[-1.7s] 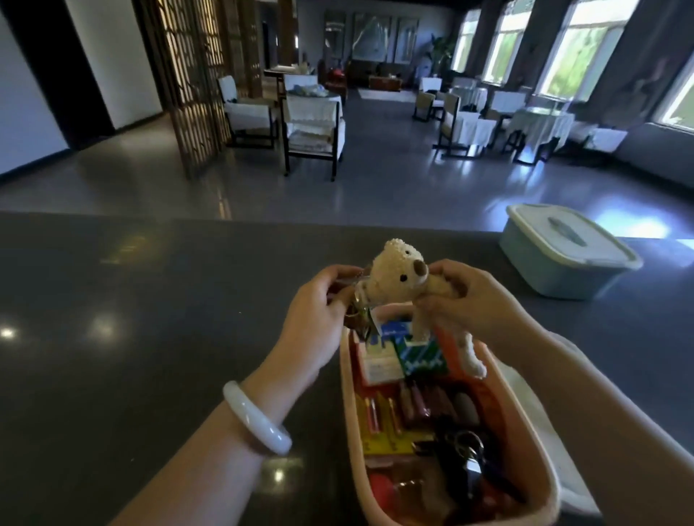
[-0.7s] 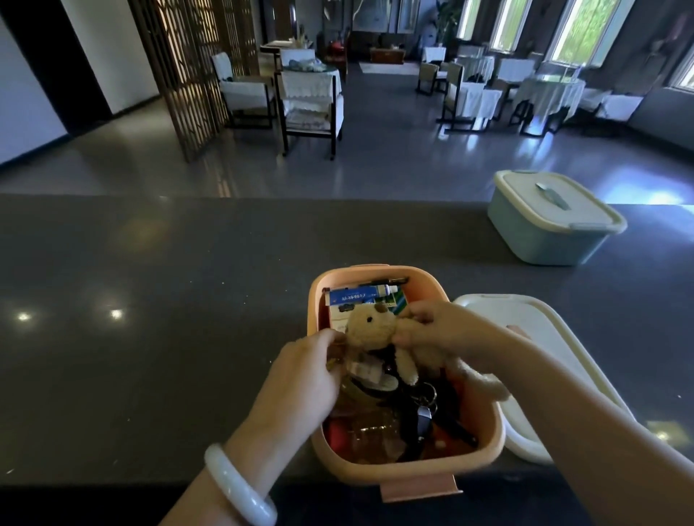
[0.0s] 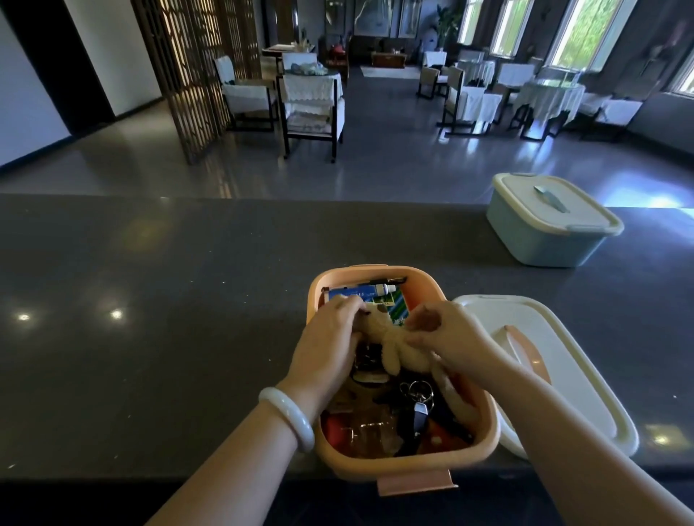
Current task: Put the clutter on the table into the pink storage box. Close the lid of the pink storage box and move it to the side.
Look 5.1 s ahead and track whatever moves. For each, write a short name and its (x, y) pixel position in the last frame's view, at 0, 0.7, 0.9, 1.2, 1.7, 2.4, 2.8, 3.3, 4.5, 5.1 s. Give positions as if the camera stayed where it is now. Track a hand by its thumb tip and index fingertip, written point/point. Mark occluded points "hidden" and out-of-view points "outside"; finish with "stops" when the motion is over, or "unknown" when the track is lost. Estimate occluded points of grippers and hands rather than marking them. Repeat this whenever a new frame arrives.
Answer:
small cream teddy bear keychain: (401, 347) (392, 344) (392, 343) (395, 343) (389, 349) (359, 350) (359, 350) (359, 350) hidden hidden
white lid with pink handle: (542, 369) (542, 369) (542, 369) (542, 369) (542, 369) (542, 369) (542, 369) (564, 347) (393, 352) (392, 354)
left hand: (353, 328)/(370, 313) (368, 346)/(382, 293) (365, 342)/(381, 289) (356, 327)/(380, 286) (362, 330)/(380, 282) (501, 304)/(494, 261) (525, 362)/(483, 328) (536, 338)/(488, 305) (312, 343)/(307, 314) (329, 345)/(350, 315)
right hand: (403, 336)/(405, 322) (384, 353)/(381, 316) (379, 355)/(382, 317) (390, 360)/(399, 313) (372, 358)/(388, 307) (508, 317)/(505, 279) (563, 348)/(583, 329) (584, 342)/(596, 323) (458, 338)/(449, 344) (426, 357)/(416, 315)

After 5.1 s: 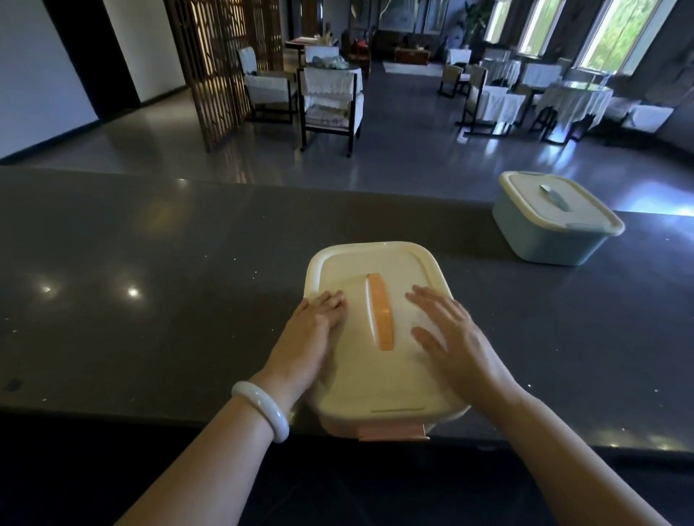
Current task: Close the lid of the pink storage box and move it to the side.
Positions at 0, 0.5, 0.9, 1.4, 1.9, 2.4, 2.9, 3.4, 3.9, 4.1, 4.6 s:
pink storage box: (380, 428) (380, 428) (380, 428) (380, 428) (380, 428) (380, 428) hidden hidden hidden hidden (334, 443)
white lid with pink handle: (382, 323) (378, 327) (378, 327) (378, 326) (379, 327) (384, 318) (382, 327) (382, 326) (382, 327) (384, 326) (362, 328)
left hand: (326, 313)/(347, 289) (315, 323)/(346, 294) (320, 324)/(347, 296) (354, 334)/(346, 292) (356, 333)/(348, 291) (373, 296)/(355, 257) (377, 306)/(360, 270) (377, 305)/(362, 269) (375, 303)/(360, 269) (371, 306)/(354, 271) (326, 282)/(311, 244)
right hand: (412, 327)/(406, 290) (383, 443)/(386, 335) (389, 467)/(385, 337) (386, 451)/(383, 337) (397, 392)/(388, 336) (405, 299)/(401, 281) (355, 251)/(365, 254) (361, 251)/(364, 252) (364, 264)/(364, 244) (382, 276)/(385, 255) (403, 307)/(425, 291)

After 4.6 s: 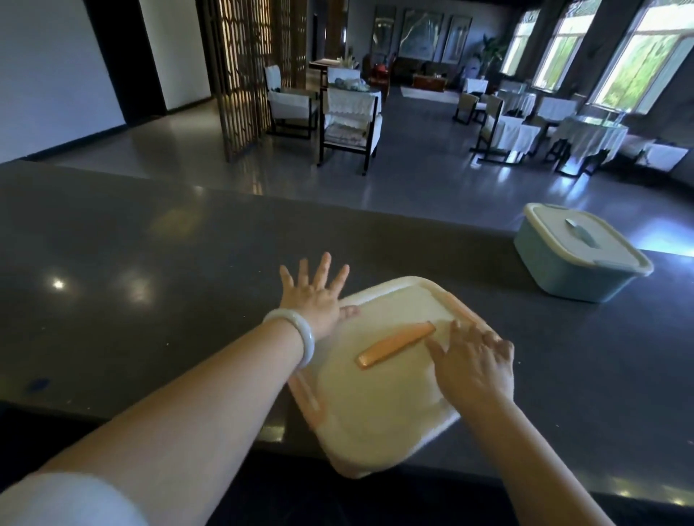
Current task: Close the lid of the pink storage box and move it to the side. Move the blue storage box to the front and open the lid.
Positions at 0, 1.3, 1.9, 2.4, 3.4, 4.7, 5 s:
pink storage box: (358, 472) (382, 286) (381, 248) (380, 241) stops
white lid with pink handle: (393, 352) (386, 237) (383, 205) stops
blue storage box: (565, 275) (565, 275) (565, 275) (565, 275) (569, 295) (357, 402) (292, 400)
white lid with blue handle: (583, 236) (583, 236) (583, 236) (583, 236) (566, 247) (366, 313) (302, 308)
left hand: (359, 303)/(344, 264) (345, 225)/(328, 213) (349, 194)/(335, 185) (374, 196)/(362, 181) (567, 239)/(542, 220) (312, 318)/(299, 289) (238, 316)/(235, 288)
right hand: (437, 335)/(457, 320) (434, 236)/(449, 230) (422, 203)/(437, 200) (444, 205)/(456, 200) (623, 243)/(633, 243) (432, 321)/(437, 341) (366, 316)/(374, 334)

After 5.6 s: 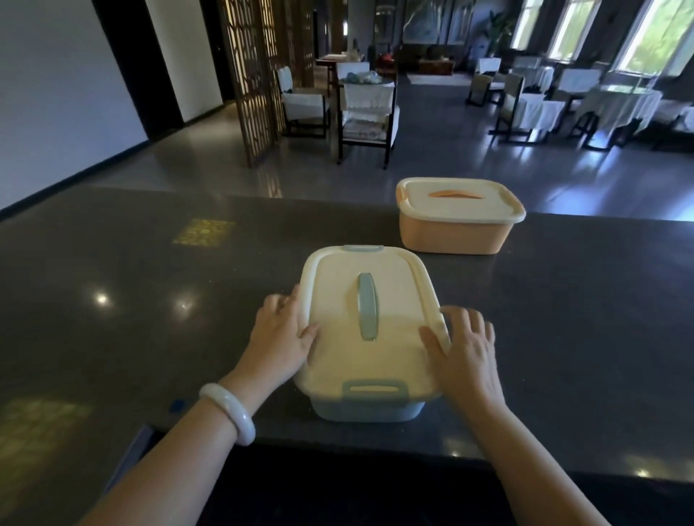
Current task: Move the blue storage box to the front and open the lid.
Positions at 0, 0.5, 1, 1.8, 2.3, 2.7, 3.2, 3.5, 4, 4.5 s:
white lid with blue handle: (369, 313) (370, 315) (370, 315) (370, 315) (370, 315) (370, 315) (370, 315) (370, 314) (423, 299) (561, 327)
left hand: (319, 318)/(297, 281) (344, 316)/(334, 286) (344, 319)/(335, 288) (366, 278)/(355, 256) (365, 275)/(353, 253) (365, 280)/(354, 254) (354, 269)/(343, 241) (339, 311)/(312, 276) (389, 290)/(360, 250) (534, 319)/(494, 279)
right hand: (425, 326)/(437, 314) (373, 395)/(371, 374) (369, 413)/(368, 400) (373, 254)/(381, 234) (359, 243)/(364, 256) (367, 239)/(372, 246) (417, 303)/(444, 281) (413, 309)/(432, 290) (472, 298)/(493, 276) (607, 327)/(625, 304)

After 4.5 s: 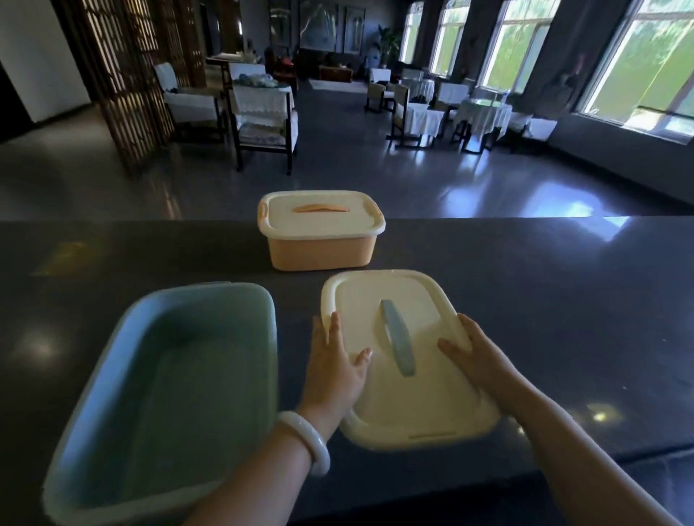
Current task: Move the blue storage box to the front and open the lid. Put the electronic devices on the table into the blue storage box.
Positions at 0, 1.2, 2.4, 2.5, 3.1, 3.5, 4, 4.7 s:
white lid with blue handle: (399, 347) (389, 381) hidden hidden hidden hidden hidden hidden
left hand: (370, 345)/(333, 305) (363, 348)/(344, 328) outside outside unknown
right hand: (439, 339)/(456, 312) (401, 338)/(413, 309) outside outside outside outside outside outside

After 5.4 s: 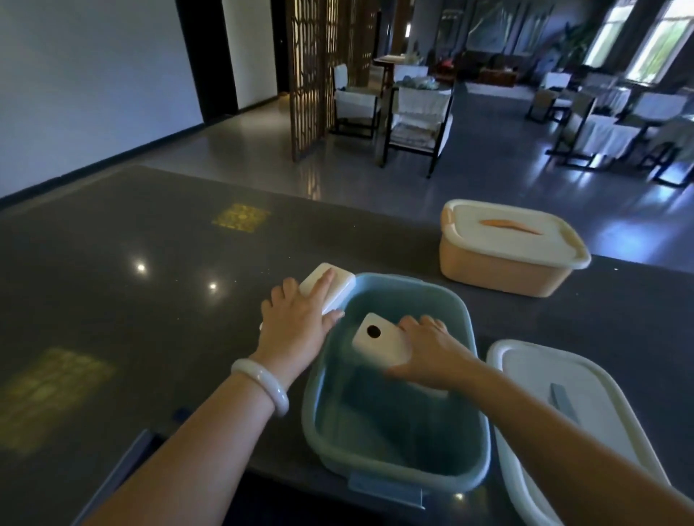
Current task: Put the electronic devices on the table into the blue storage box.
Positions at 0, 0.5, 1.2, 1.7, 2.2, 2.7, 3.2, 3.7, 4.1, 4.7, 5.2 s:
white power bank with glossy round display: (396, 350) (373, 393) (373, 419) (367, 444) (374, 447) (374, 447) (374, 447) (374, 447) (374, 447) hidden hidden
white power bank with dark round display: (313, 296) (320, 302) (319, 304) (320, 303) (322, 304) (378, 318) (380, 326) (381, 407) (381, 419) (381, 426) (376, 439)
left hand: (340, 304)/(328, 262) (346, 322)/(337, 272) (342, 322)/(334, 272) (342, 322)/(334, 272) (345, 321)/(340, 271) (390, 346)/(372, 268) (380, 332)/(361, 282) (340, 316)/(336, 290) stops
right hand: (379, 373)/(396, 330) (362, 418)/(370, 368) (363, 432)/(358, 388) (363, 460)/(353, 412) (344, 401)/(347, 375) (390, 349)/(381, 290) (388, 358)/(388, 306) (391, 440)/(383, 383) (366, 423)/(367, 381) (363, 420)/(353, 390) (357, 435)/(345, 403)

